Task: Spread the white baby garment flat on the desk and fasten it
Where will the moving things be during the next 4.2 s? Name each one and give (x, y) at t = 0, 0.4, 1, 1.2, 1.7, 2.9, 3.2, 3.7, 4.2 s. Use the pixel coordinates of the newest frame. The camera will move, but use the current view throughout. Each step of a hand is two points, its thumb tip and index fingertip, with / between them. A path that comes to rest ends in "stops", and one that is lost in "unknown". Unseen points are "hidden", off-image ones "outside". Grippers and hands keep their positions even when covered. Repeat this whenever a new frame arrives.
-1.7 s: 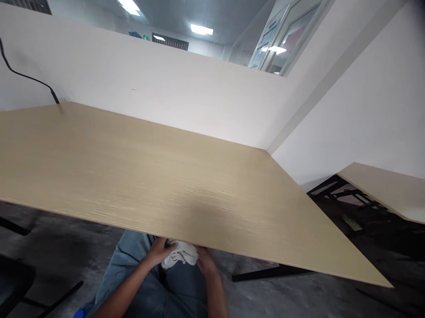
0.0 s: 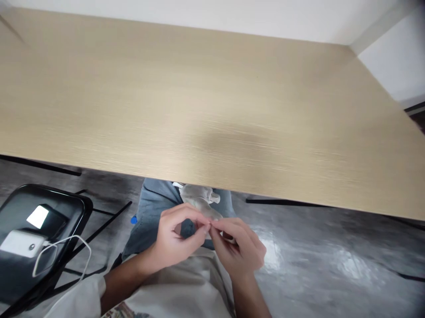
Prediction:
right hand: (212, 222)/(213, 225) (211, 221)/(211, 223) (212, 218)/(207, 219) (212, 219)/(207, 221) (211, 216)/(207, 219) (211, 218)/(210, 222) stops

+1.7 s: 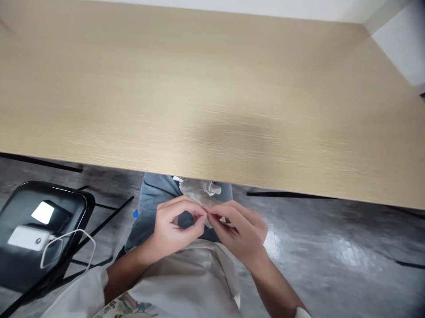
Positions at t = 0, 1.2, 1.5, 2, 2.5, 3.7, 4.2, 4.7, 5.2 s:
white patterned baby garment: (200, 191) (199, 190) (199, 190) (199, 191) (199, 191) (198, 193) (202, 206) (214, 216) (208, 202)
left hand: (204, 215)/(205, 218) (204, 219)/(206, 221) (203, 220)/(206, 221) (203, 220)/(205, 221) (202, 221)/(205, 222) (203, 221)/(202, 224) (177, 193)/(179, 199) (183, 190)/(185, 187) (190, 199)/(193, 199)
right hand: (211, 209)/(207, 212) (211, 211)/(210, 216) (211, 211)/(210, 217) (209, 213)/(209, 218) (209, 212)/(210, 218) (208, 214)/(212, 221) (221, 216)/(229, 225) (287, 231)/(284, 251) (210, 219)/(211, 225)

